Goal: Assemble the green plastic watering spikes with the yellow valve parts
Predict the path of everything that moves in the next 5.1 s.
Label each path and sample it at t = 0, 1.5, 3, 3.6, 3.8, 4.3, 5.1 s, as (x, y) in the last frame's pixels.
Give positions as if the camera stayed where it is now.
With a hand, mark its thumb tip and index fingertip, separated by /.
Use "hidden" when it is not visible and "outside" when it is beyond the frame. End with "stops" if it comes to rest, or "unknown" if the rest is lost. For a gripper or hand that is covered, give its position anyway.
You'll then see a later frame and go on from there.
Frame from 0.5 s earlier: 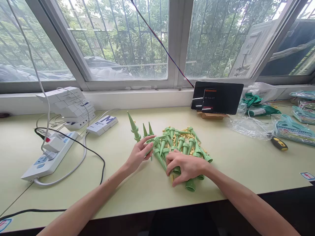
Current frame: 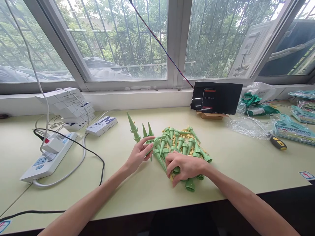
green plastic watering spike: (151, 147) (150, 147) (156, 156) (157, 156) (157, 156) (158, 158) (160, 157)
yellow valve body: (171, 178) (168, 175) (164, 151) stops
left hand: (154, 144)/(156, 139) (155, 144)/(156, 140) (161, 152)/(164, 144) (160, 149)/(163, 142) (160, 150)/(161, 145) (160, 150)/(159, 150) (159, 151)/(159, 151)
right hand: (172, 188)/(170, 181) (168, 179)/(169, 180) (167, 151)/(164, 154) (167, 153)/(164, 153) (167, 152)/(166, 155) (168, 150)/(165, 152) (167, 151)/(165, 151)

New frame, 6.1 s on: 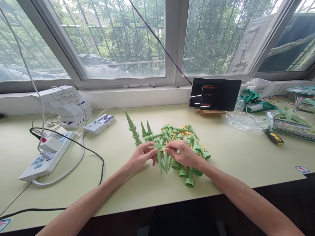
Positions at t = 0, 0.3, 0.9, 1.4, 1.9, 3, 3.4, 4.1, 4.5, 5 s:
left hand: (158, 150)/(160, 150) (159, 151)/(161, 150) (159, 151)/(162, 149) (159, 151)/(162, 150) (159, 152)/(162, 149) (160, 154)/(163, 151) (160, 152)/(164, 152) (160, 152)/(164, 153) (161, 156)/(163, 153) (162, 157)/(163, 155)

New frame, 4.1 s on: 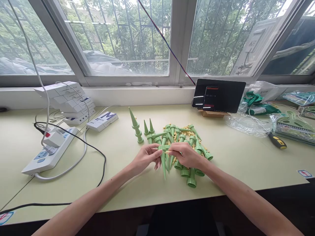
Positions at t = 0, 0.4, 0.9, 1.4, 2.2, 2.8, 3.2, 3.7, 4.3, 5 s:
green plastic watering spike: (163, 159) (164, 159) (164, 159) (164, 159) (164, 159) (159, 157) (152, 166) stops
yellow valve body: (167, 152) (167, 152) (167, 152) (167, 152) (167, 151) (165, 152) (157, 161) stops
left hand: (163, 151)/(166, 152) (164, 155)/(165, 152) (165, 156)/(166, 154) (164, 151)/(166, 151) (163, 151)/(165, 151) (159, 151)/(160, 155) (155, 161)/(145, 164) (153, 150)/(151, 152) (152, 145)/(145, 152) (153, 146)/(145, 154)
right hand: (169, 152)/(173, 158) (169, 151)/(174, 159) (169, 152)/(175, 159) (169, 152)/(175, 158) (169, 151)/(175, 158) (169, 150)/(170, 154) (172, 145)/(173, 151) (173, 142)/(176, 149) (174, 143)/(174, 146) (177, 139)/(176, 141)

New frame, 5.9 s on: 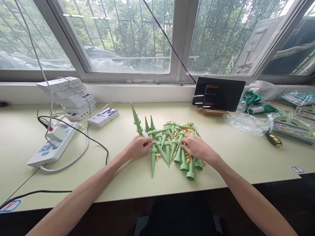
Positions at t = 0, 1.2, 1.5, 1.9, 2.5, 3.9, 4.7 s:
right hand: (182, 146)/(184, 149) (182, 145)/(182, 148) (181, 147)/(182, 148) (183, 147)/(183, 149) (183, 147)/(185, 151) (178, 141)/(179, 141) (176, 143)/(179, 145)

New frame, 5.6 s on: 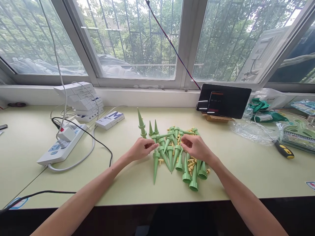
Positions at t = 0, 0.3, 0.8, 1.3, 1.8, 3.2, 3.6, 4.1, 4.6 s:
green plastic watering spike: (156, 163) (156, 163) (156, 165) (158, 157) (160, 155) (163, 156) stops
yellow valve body: (161, 161) (161, 161) (161, 162) (164, 154) (166, 150) (168, 152) stops
small yellow valve screw: (181, 143) (179, 145) (177, 144) (173, 147) (172, 149) stops
left hand: (158, 145)/(151, 152) (159, 152)/(154, 155) (161, 158)/(155, 159) (161, 150)/(160, 153) (162, 147)/(161, 150) (164, 152)/(163, 150) (165, 153)/(164, 148) (165, 151)/(166, 146) (165, 152)/(166, 146)
right hand: (182, 144)/(183, 146) (180, 146)/(180, 148) (178, 145)/(176, 147) (174, 150)/(172, 150) (173, 152)/(172, 152) (171, 153)/(172, 153) (171, 153)/(172, 153) (171, 153)/(172, 153) (171, 151)/(172, 155)

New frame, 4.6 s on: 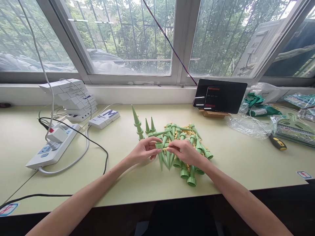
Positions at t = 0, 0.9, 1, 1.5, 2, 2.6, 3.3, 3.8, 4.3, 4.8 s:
right hand: (167, 149)/(169, 153) (167, 149)/(171, 155) (168, 149)/(171, 155) (167, 152)/(168, 151) (167, 151)/(168, 151) (167, 151)/(170, 153) (167, 151)/(176, 157) (167, 152)/(168, 151) (167, 151)/(169, 155) (167, 151)/(170, 155)

